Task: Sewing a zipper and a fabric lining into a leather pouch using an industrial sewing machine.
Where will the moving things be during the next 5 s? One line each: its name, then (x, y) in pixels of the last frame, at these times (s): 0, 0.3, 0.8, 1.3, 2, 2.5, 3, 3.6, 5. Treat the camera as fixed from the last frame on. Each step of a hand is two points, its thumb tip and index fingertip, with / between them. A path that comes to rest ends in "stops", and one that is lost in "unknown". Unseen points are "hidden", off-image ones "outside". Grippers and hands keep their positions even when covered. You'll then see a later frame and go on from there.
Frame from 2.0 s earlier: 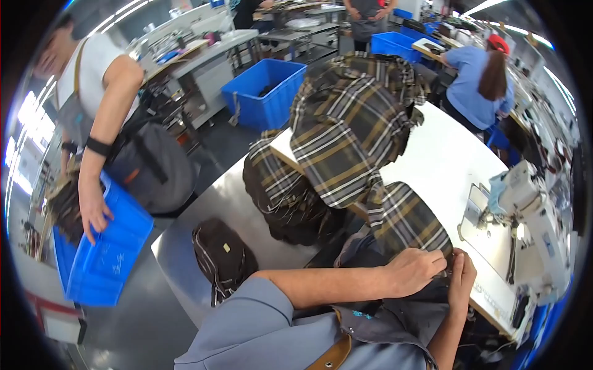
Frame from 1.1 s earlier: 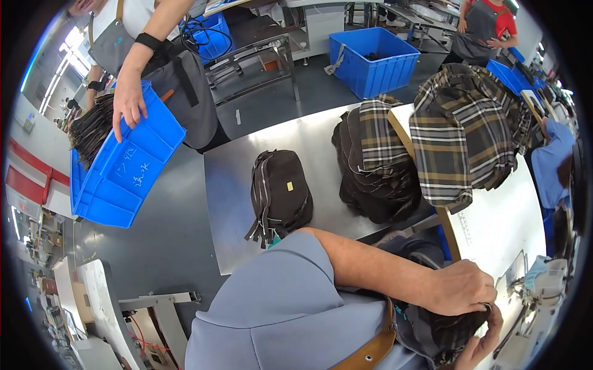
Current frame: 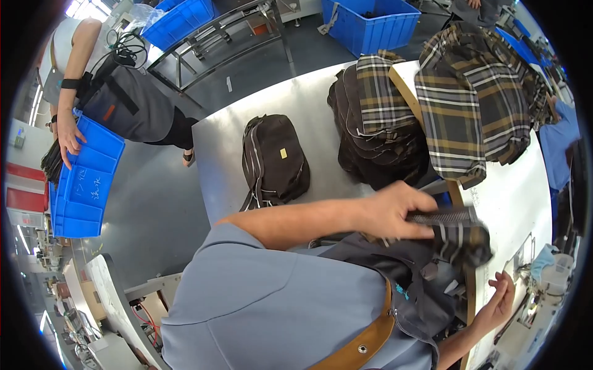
dark brown zippered pouch panel with plaid lining: (449, 235) (345, 137) (272, 155) (275, 154) (403, 177) (365, 217) (380, 223) (376, 220) (391, 219)
left hand: (429, 236)/(430, 222) (322, 127)/(329, 114) (264, 164)/(258, 158) (265, 147)/(263, 143) (411, 203)/(398, 152) (351, 216)/(349, 181) (353, 230)/(360, 216) (353, 227)/(355, 213) (377, 210)/(382, 205)
right hand: (504, 283)/(503, 274) (497, 265)/(496, 259) (496, 259)/(494, 256) (495, 256)/(493, 254) (387, 252)/(417, 193) (383, 223)/(376, 211) (395, 226)/(400, 201) (402, 216)/(402, 208) (398, 207)/(400, 196)

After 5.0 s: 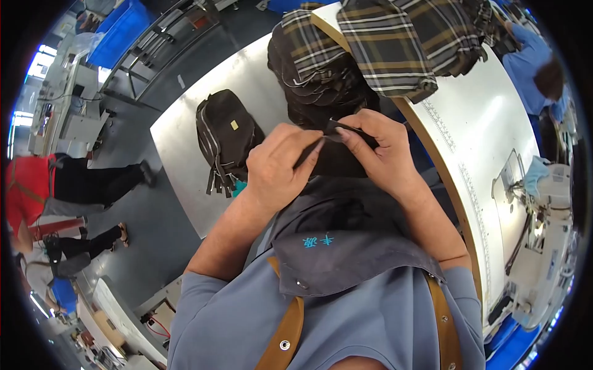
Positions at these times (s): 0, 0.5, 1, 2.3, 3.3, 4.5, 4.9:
dark brown zippered pouch panel with plaid lining: (335, 150) (326, 156) (324, 156) (324, 151) (324, 155) (175, 132) (198, 139)
left hand: (318, 144)/(318, 137) (314, 136)/(313, 138) (313, 134)/(318, 136) (317, 138)/(318, 134) (321, 155)/(314, 150) (166, 140)/(162, 135) (222, 154)/(206, 155)
right hand: (340, 136)/(339, 124) (333, 147)/(333, 134) (331, 141)/(332, 134) (338, 155)/(340, 145) (333, 143)/(334, 139) (317, 207)/(316, 200) (318, 213)/(318, 205)

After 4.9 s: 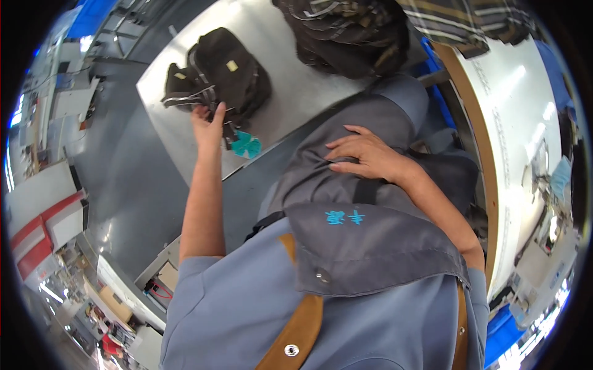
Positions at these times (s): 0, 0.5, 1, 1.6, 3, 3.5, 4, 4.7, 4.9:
dark brown zippered pouch panel with plaid lining: (188, 88) (167, 80) (223, 77) (229, 71) (225, 65) (240, 56) stops
plaid-lined pouch panel: (445, 23) (445, 23) (445, 23) (445, 23) (445, 23) (448, 14) (518, 121) (533, 124) (529, 126)
dark brown metal-toothed zipper: hidden hidden hidden hidden hidden hidden (536, 257) (532, 262) (535, 277)
left hand: (218, 101)/(200, 104) (159, 81)/(149, 79) (217, 99)/(199, 100) (217, 53)/(208, 50) (253, 44)/(215, 29) (467, 55)/(480, 51) (493, 199)/(523, 162) (520, 185)/(538, 169) (514, 246)/(503, 237)
right hand: (333, 172)/(331, 160) (340, 168)/(337, 157) (338, 167)/(338, 155) (344, 162)/(341, 151) (401, 167)/(396, 161) (417, 186)/(415, 176) (478, 257)/(481, 247) (525, 271)/(524, 272) (501, 270)/(506, 275)

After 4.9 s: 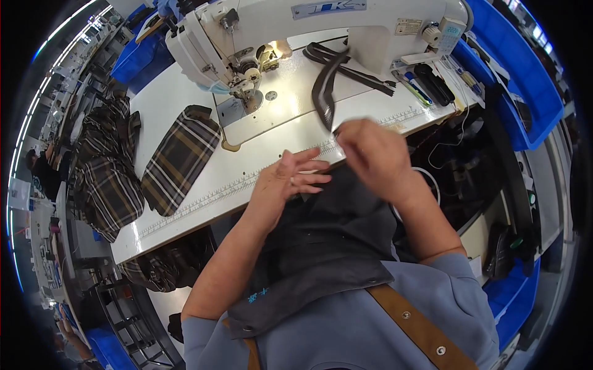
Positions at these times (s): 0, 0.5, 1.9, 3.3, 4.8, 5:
plaid-lined pouch panel: (182, 161) (182, 161) (183, 158) (239, 209) (233, 210) (231, 209)
dark brown metal-toothed zipper: (324, 91) (260, 186) (277, 156) (281, 179) (274, 181) (267, 183)
left hand: (293, 153)/(309, 149) (250, 151)/(283, 161) (197, 129)/(193, 108) (242, 187)/(238, 175) (237, 186)/(235, 174) (236, 183)/(234, 174)
right hand: (346, 149)/(348, 142) (323, 241)/(327, 235) (269, 135)/(272, 138) (262, 180)/(262, 176) (261, 181)/(257, 174) (258, 183)/(255, 168)

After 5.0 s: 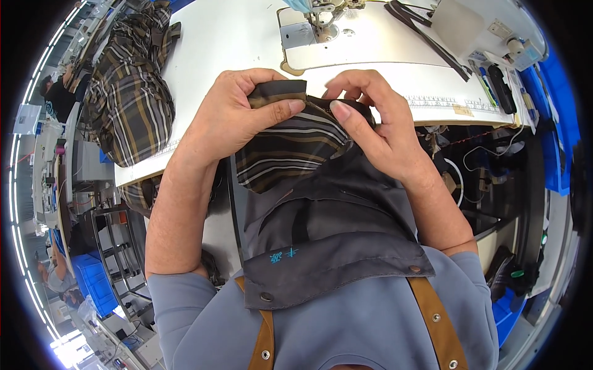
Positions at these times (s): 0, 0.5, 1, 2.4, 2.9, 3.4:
plaid-lined pouch panel: (287, 137) (288, 138) (287, 136) (258, 79) (241, 62) (251, 45)
dark brown metal-toothed zipper: (361, 113) (362, 113) (353, 112) (313, 100) (312, 96) (323, 90)
left hand: (303, 108)/(299, 98) (302, 109)/(301, 97) (301, 110)/(298, 96) (294, 55)/(290, 42) (294, 59)/(296, 45) (304, 41)/(304, 29)
right hand: (331, 114)/(332, 97) (324, 111)/(332, 108) (322, 110)/(334, 111) (324, 66)/(313, 61) (323, 66)/(313, 60) (334, 51)/(325, 45)

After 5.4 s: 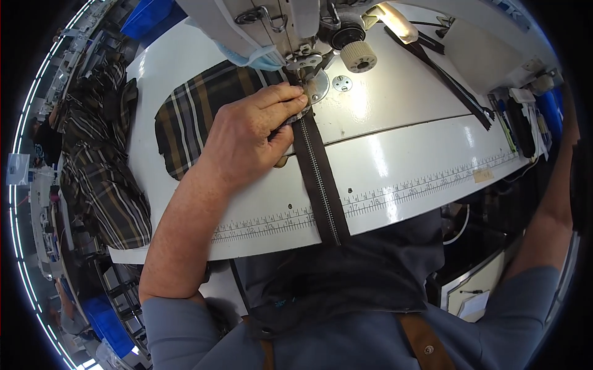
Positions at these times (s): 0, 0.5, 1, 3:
dark brown metal-toothed zipper: (318, 171) (319, 171) (318, 168) (310, 161)
left hand: (282, 126)/(302, 99) (289, 127)/(304, 101) (292, 125)/(303, 101) (273, 108)/(290, 89)

